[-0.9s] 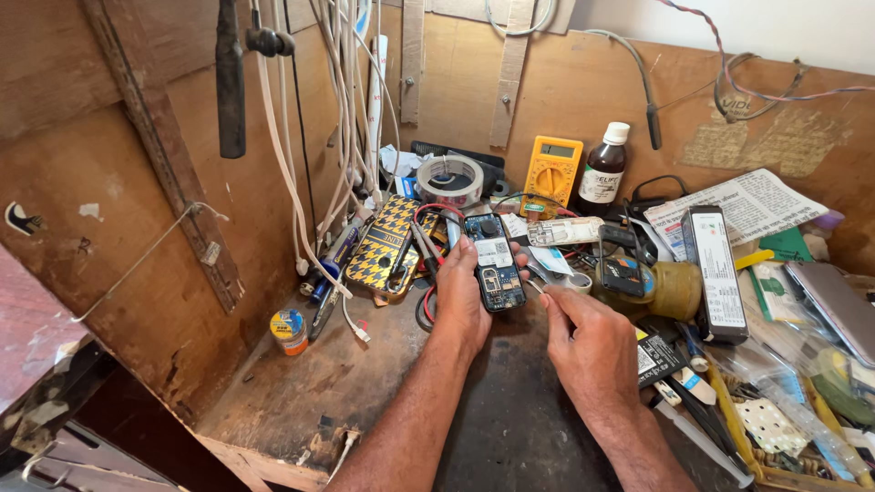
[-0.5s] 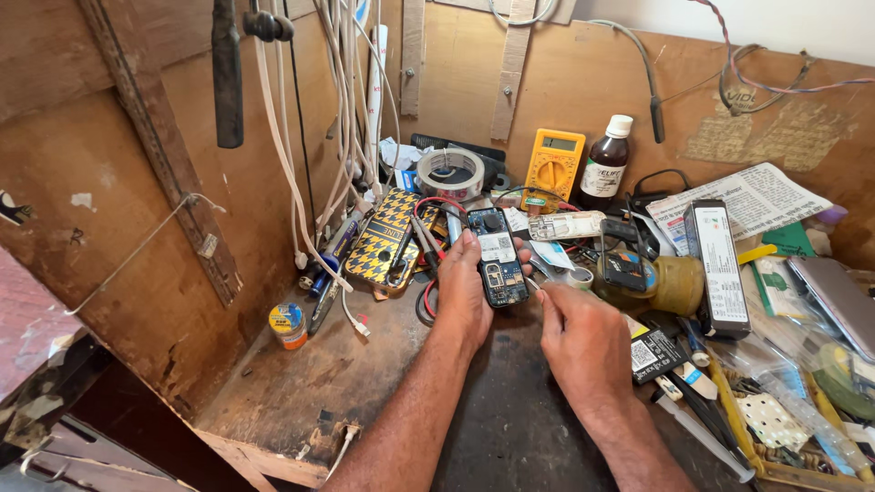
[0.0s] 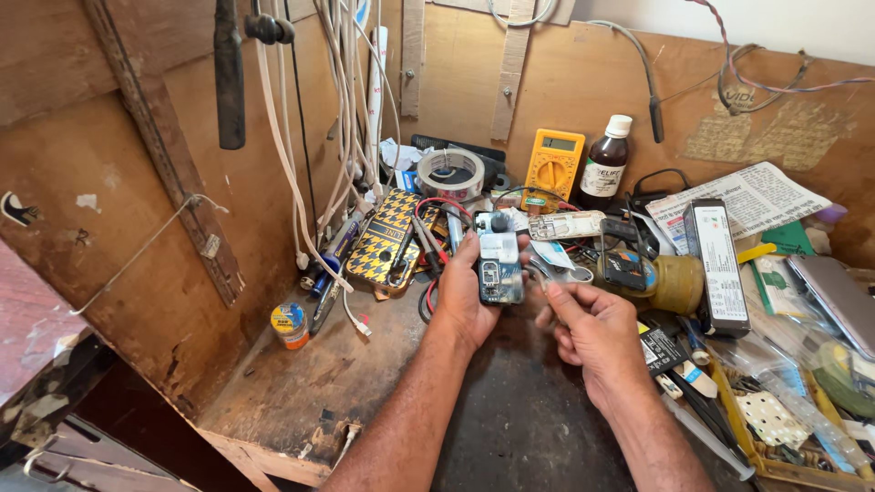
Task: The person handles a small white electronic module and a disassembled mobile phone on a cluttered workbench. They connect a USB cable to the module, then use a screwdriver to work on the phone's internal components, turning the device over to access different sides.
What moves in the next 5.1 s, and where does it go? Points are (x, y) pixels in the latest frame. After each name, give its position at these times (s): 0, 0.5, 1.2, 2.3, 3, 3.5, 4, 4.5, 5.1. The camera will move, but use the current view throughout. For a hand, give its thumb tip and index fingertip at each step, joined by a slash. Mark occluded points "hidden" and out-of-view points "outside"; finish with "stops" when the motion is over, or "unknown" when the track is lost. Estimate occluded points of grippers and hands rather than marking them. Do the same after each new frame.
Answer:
disassembled black mobile phone: (499, 264) (502, 261) (516, 259) (519, 270) (527, 274) (529, 273) (524, 270) stops
left hand: (471, 233)/(501, 224) (476, 234)/(496, 226) (509, 239)/(506, 223) (480, 239)/(500, 222) (493, 247)/(508, 228) stops
right hand: (554, 288)/(542, 295) (545, 289)/(554, 277) (565, 279)/(560, 278) (528, 306)/(549, 282) (530, 302)/(550, 274) (529, 300)/(548, 276) (525, 303)/(541, 278) (522, 304)/(536, 282) (519, 309)/(531, 282)

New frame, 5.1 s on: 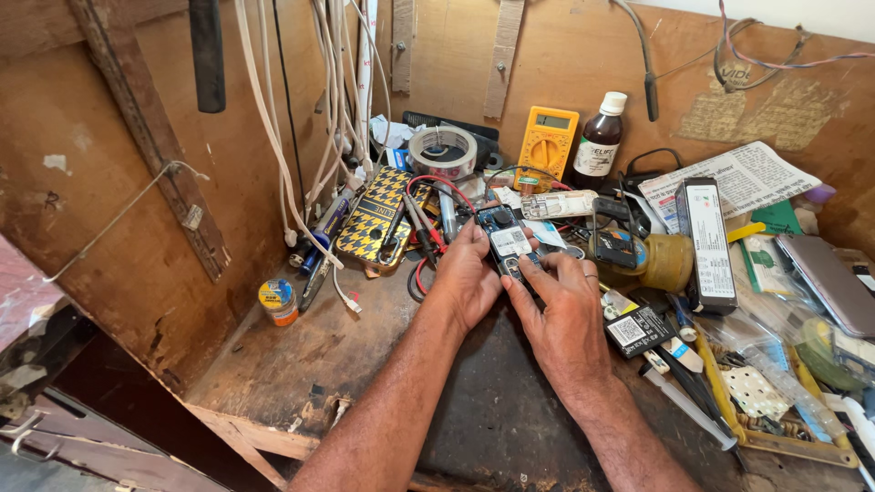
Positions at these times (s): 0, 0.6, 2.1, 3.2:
left hand: (485, 225)/(502, 211) (484, 224)/(498, 207) (511, 234)/(513, 215) (517, 237)/(516, 216)
right hand: (509, 284)/(521, 258) (499, 290)/(517, 258) (530, 271)/(527, 277) (544, 262)/(531, 279)

